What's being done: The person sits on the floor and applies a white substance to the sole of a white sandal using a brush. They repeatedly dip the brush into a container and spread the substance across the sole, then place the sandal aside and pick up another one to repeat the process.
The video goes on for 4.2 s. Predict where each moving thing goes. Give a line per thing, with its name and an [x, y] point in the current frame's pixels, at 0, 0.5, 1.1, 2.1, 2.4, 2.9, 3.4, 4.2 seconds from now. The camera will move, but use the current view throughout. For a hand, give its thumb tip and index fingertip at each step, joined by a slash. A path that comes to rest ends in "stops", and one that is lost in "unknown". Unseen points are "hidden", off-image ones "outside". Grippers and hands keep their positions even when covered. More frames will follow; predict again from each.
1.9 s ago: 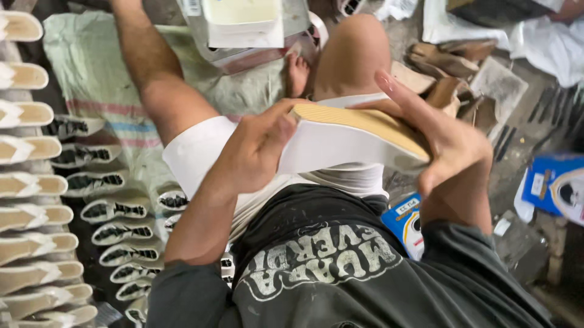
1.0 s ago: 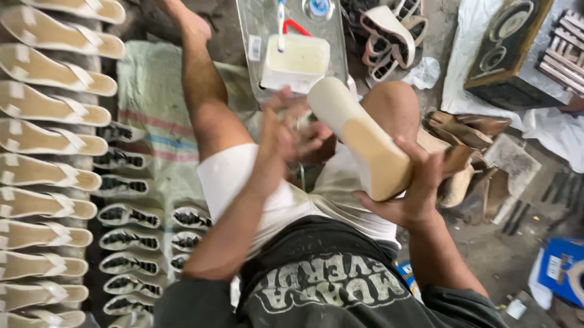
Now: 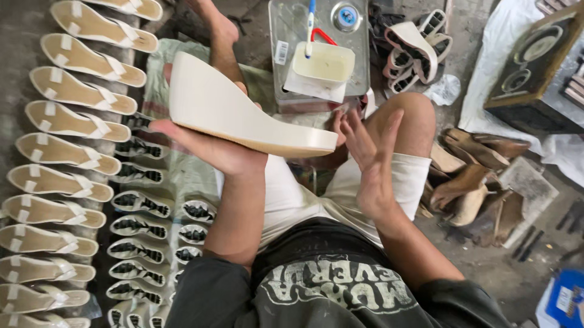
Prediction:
white wedge sandal sole: [239, 114] [327, 193] [300, 176] [317, 191] [311, 186] [300, 179] [318, 192] [319, 194]
left hand: [157, 129]/[179, 70] [284, 160]/[329, 144] [270, 160]/[310, 163] [292, 173]/[311, 150] [283, 167]/[312, 157] [270, 163]/[303, 157] [291, 173]/[314, 154] [292, 177]/[314, 157]
right hand: [374, 161]/[396, 111] [374, 131]/[378, 62] [333, 63]/[336, 65] [339, 160]/[323, 128] [369, 80]/[346, 75] [359, 77]/[361, 90] [341, 177]/[310, 160] [341, 188]/[312, 159]

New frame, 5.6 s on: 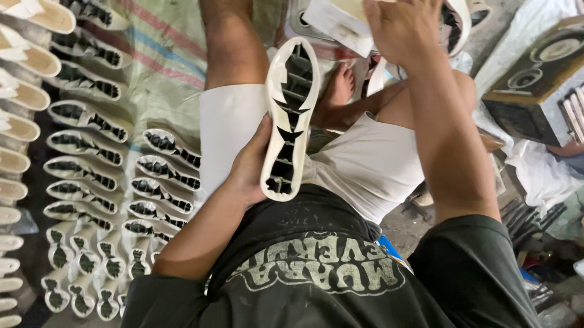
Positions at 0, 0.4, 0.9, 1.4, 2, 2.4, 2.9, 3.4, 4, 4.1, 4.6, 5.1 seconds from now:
white wedge sandal sole: [289, 120] [293, 114] [303, 117] [303, 113] [320, 126] [310, 116] [301, 109] [274, 86] [310, 101] [314, 102] [317, 107] [320, 109]
left hand: [264, 118]/[294, 112] [267, 127]/[279, 90] [284, 135]/[290, 94] [282, 133]/[285, 94] [304, 149]/[307, 107] [296, 134]/[291, 94] [280, 113]/[284, 92] [246, 105]/[274, 78] [286, 116]/[293, 85] [288, 117]/[296, 87] [290, 117]/[300, 90] [290, 120]/[306, 96]
right hand: outside/[374, 12] [371, 112]/[335, 100] [350, 179]/[309, 150] [349, 199]/[312, 161] [361, 189]/[322, 143] [359, 205]/[321, 166] [379, 187]/[346, 154] [391, 17]/[382, 31] [350, 210]/[310, 163] [350, 215]/[311, 167] [344, 221]/[312, 170] [345, 229]/[308, 188]

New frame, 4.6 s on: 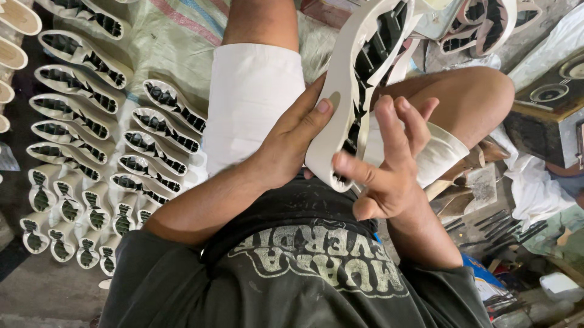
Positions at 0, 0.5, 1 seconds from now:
white wedge sandal sole: [354, 93] [355, 96] [253, 5]
left hand: [325, 99]/[336, 70] [323, 103]/[339, 78] [273, 65]/[248, 18]
right hand: [361, 222]/[334, 162] [361, 231]/[329, 180] outside

